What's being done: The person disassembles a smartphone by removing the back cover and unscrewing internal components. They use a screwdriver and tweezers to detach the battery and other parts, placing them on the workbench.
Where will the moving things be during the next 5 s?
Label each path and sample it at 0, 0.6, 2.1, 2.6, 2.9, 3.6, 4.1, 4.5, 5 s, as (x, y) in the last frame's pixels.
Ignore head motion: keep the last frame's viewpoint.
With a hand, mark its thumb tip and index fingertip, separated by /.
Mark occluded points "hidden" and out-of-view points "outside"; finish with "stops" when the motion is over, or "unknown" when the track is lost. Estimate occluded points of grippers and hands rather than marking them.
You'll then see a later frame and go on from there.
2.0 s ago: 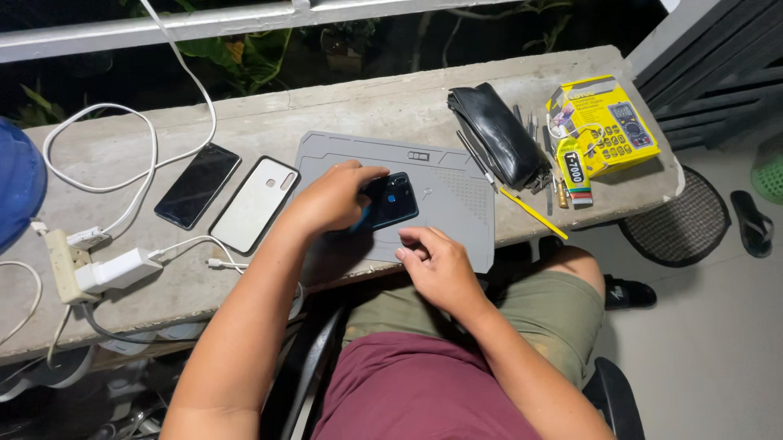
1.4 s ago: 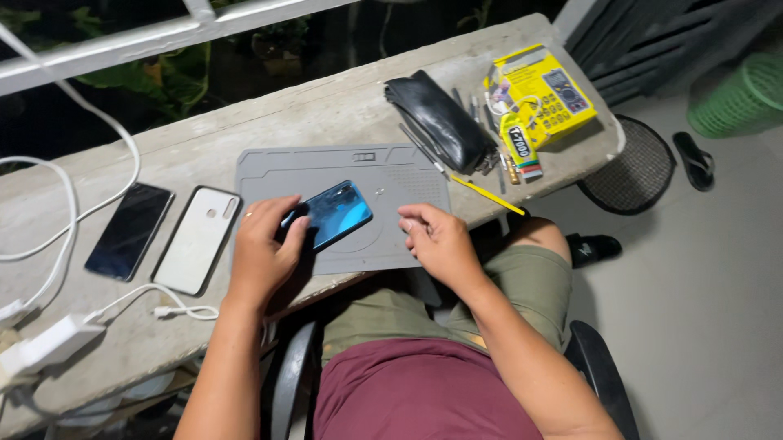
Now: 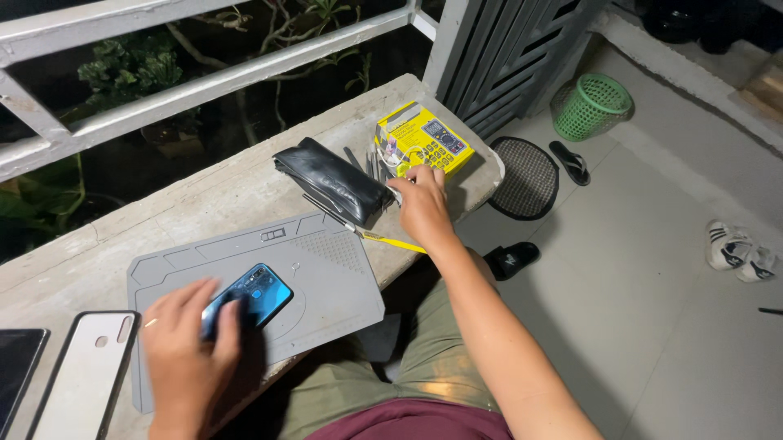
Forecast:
blue phone back cover: (248, 302) (230, 319) (230, 319) (245, 309) (253, 304) (253, 304) (253, 310) (239, 315) (248, 311)
smartphone body with battery: (248, 304) (229, 321) (229, 321) (246, 311) (255, 306) (254, 306) (253, 312) (238, 317) (249, 313)
metal tweezers: hidden hidden (382, 176) (347, 221) (281, 263) (336, 224) (322, 242) (312, 256) (300, 272)
black leather pouch: (333, 180) (317, 165) (315, 178) stops
black-handled precision tool: (330, 214) (330, 214) (330, 214) (330, 214) (330, 214) (330, 214) (300, 250) (387, 182) (382, 194)
left hand: (226, 296)/(212, 280) (368, 213)/(368, 199) (382, 199)/(374, 200) (278, 226)/(275, 217) (226, 332)/(205, 296) (243, 351)/(218, 310) (247, 350)/(223, 311) (248, 349)/(223, 307) (242, 345)/(217, 309)
right hand: (411, 194)/(392, 182) (403, 199)/(398, 198) (383, 184)/(388, 183) (351, 211)/(347, 216) (284, 255)/(284, 256) (336, 225)/(326, 225) (328, 265)/(326, 256) (401, 206)/(398, 199) (305, 271)/(293, 269)

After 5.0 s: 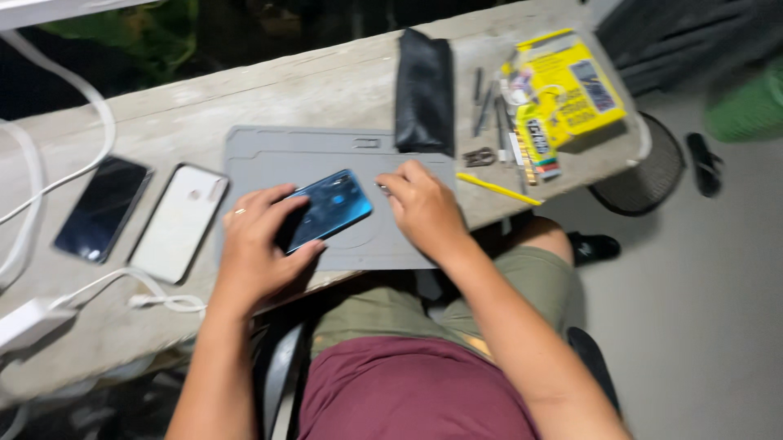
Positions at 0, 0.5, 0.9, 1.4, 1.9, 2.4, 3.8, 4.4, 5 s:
metal tweezers: (387, 189) hidden hidden hidden (379, 201) (415, 189) (376, 206) (427, 190) (394, 201)
left hand: (318, 242)/(304, 200) (314, 248)/(301, 203) (316, 248)/(303, 203) (319, 245)/(304, 202) (318, 245)/(304, 202) (319, 247)/(304, 203) (316, 240)/(302, 201) (316, 236)/(297, 196) (302, 225)/(287, 197)
right hand: (392, 190)/(381, 184) (384, 192)/(390, 199) (386, 188)/(393, 198) (387, 182)/(393, 195) (389, 180)/(394, 192) (422, 177)/(425, 185) (372, 205)/(356, 194) (413, 187)/(393, 189) (384, 207)/(381, 192)

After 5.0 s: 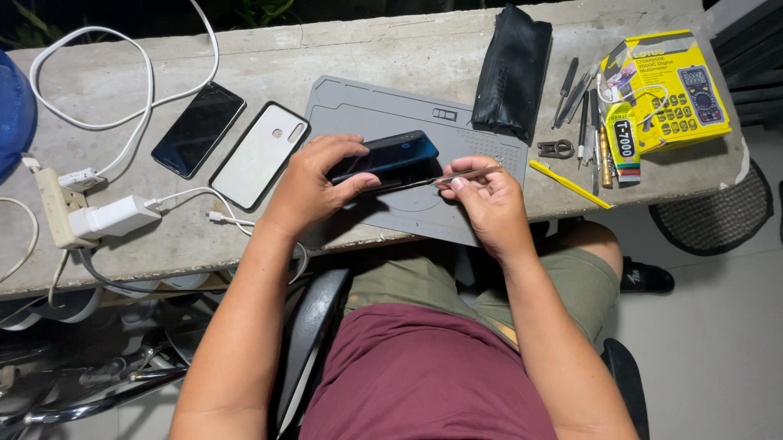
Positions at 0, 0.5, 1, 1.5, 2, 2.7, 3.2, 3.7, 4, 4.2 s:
blue phone back cover: (389, 159) (384, 164) (367, 170) (369, 170) (368, 164) (367, 160) stops
smartphone body with battery: (394, 177) (388, 176) (369, 177) (368, 177) (374, 175) (376, 183) stops
metal tweezers: (465, 175) (459, 165) (419, 145) (428, 140) (419, 151) (417, 167) (411, 166) (405, 164) stops
left hand: (376, 177)/(367, 148) (372, 202)/(366, 157) (384, 205)/(346, 165) (387, 205)/(347, 167) (383, 194)/(365, 146) (380, 186)/(361, 141) (379, 184)/(355, 145) stops
right hand: (454, 179)/(453, 164) (457, 166)/(452, 157) (418, 144)/(412, 134) (424, 139)/(417, 132) (421, 146)/(423, 138) (421, 172)/(415, 164) (420, 169)/(411, 165) (416, 164)/(408, 163) (413, 165)/(410, 169) (415, 171)/(411, 171)

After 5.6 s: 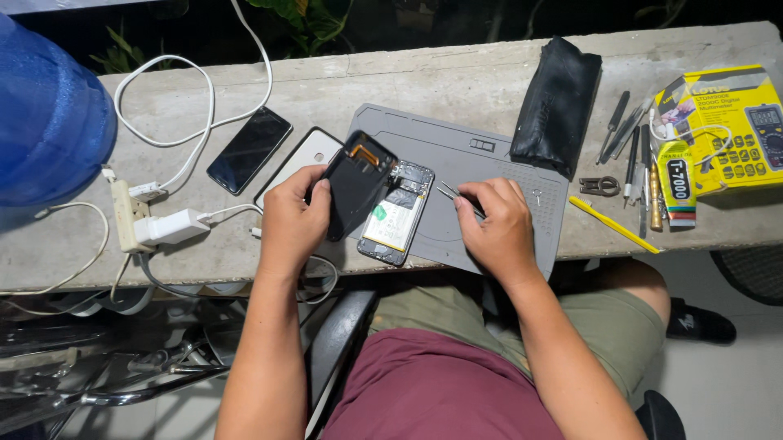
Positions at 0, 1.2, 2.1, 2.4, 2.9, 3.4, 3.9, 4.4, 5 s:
blue phone back cover: (355, 185) (339, 167) (303, 174) (306, 181) (305, 179) (305, 192) stops
smartphone body with battery: (396, 213) (396, 213) (396, 213) (396, 213) (396, 213) (401, 201) (405, 200) (419, 190) (425, 204)
metal tweezers: (460, 202) (456, 201) (451, 199) (451, 198) (451, 200) (455, 196) (465, 193) (494, 188) (494, 188)
left hand: (323, 185)/(336, 171) (300, 168)/(305, 152) (273, 169)/(273, 154) (275, 171)/(279, 159) (275, 170)/(271, 151) (421, 237)/(379, 180) (408, 222)/(384, 166) (412, 220)/(414, 148) (417, 233)/(419, 161)
right hand: (458, 199)/(460, 192) (458, 200)/(456, 195) (454, 201)/(453, 195) (453, 202)/(453, 196) (455, 201)/(453, 197) (459, 199)/(459, 190) (468, 196)/(464, 185) (456, 264)/(459, 258) (503, 263)/(490, 256)

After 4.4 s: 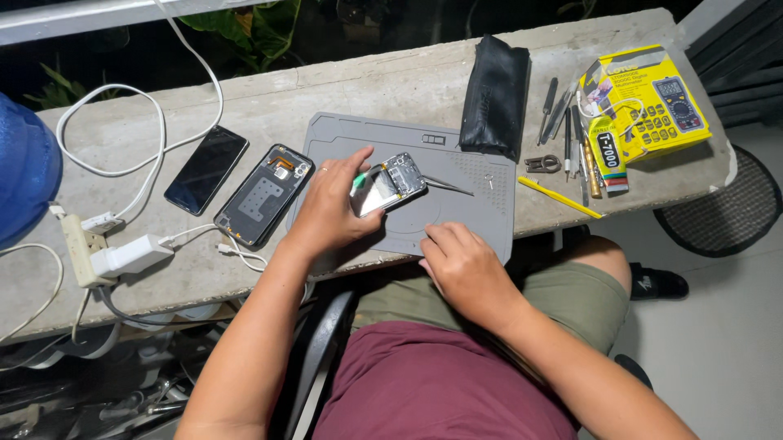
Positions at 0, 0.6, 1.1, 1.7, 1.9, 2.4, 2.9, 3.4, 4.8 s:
smartphone body with battery: (382, 188) (388, 201) (396, 207) stops
left hand: (377, 215)/(369, 146) (383, 227)/(375, 158) (390, 236)/(387, 170) (388, 236)/(387, 170) (388, 236)/(386, 171) (390, 235)/(388, 172) (392, 233)/(392, 172) (394, 232)/(394, 173) (394, 226)/(391, 173)
right hand: (423, 251)/(425, 245) (465, 243)/(454, 239) (436, 240)/(435, 237) (446, 234)/(449, 234) (444, 238)/(441, 237) (442, 244)/(448, 246) (558, 190)/(562, 196) (535, 197)/(526, 192) (449, 225)/(438, 220)

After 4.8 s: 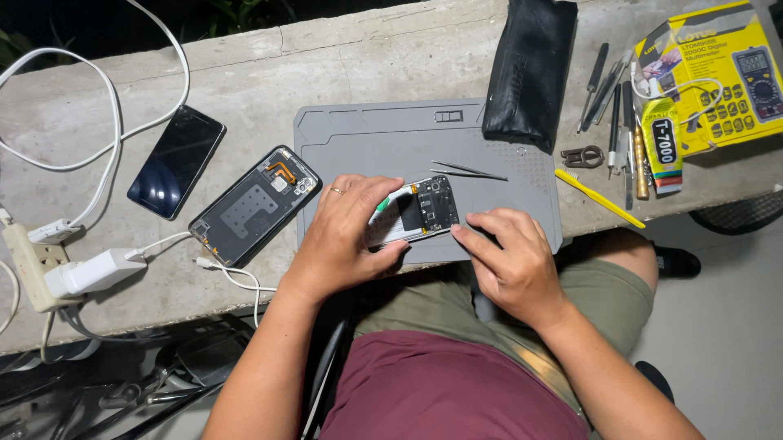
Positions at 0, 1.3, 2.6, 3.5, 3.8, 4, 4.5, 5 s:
left hand: (404, 241)/(403, 182) (402, 236)/(394, 175) (398, 243)/(390, 175) (362, 260)/(337, 235) (360, 257)/(335, 241) (359, 255)/(336, 241) (362, 257)/(336, 247) (366, 261)/(343, 236)
right hand: (469, 239)/(456, 233) (447, 257)/(435, 230) (434, 249)/(436, 201) (422, 255)/(410, 229) (425, 251)/(419, 226) (429, 249)/(428, 227) (434, 246)/(433, 230) (450, 244)/(446, 235)

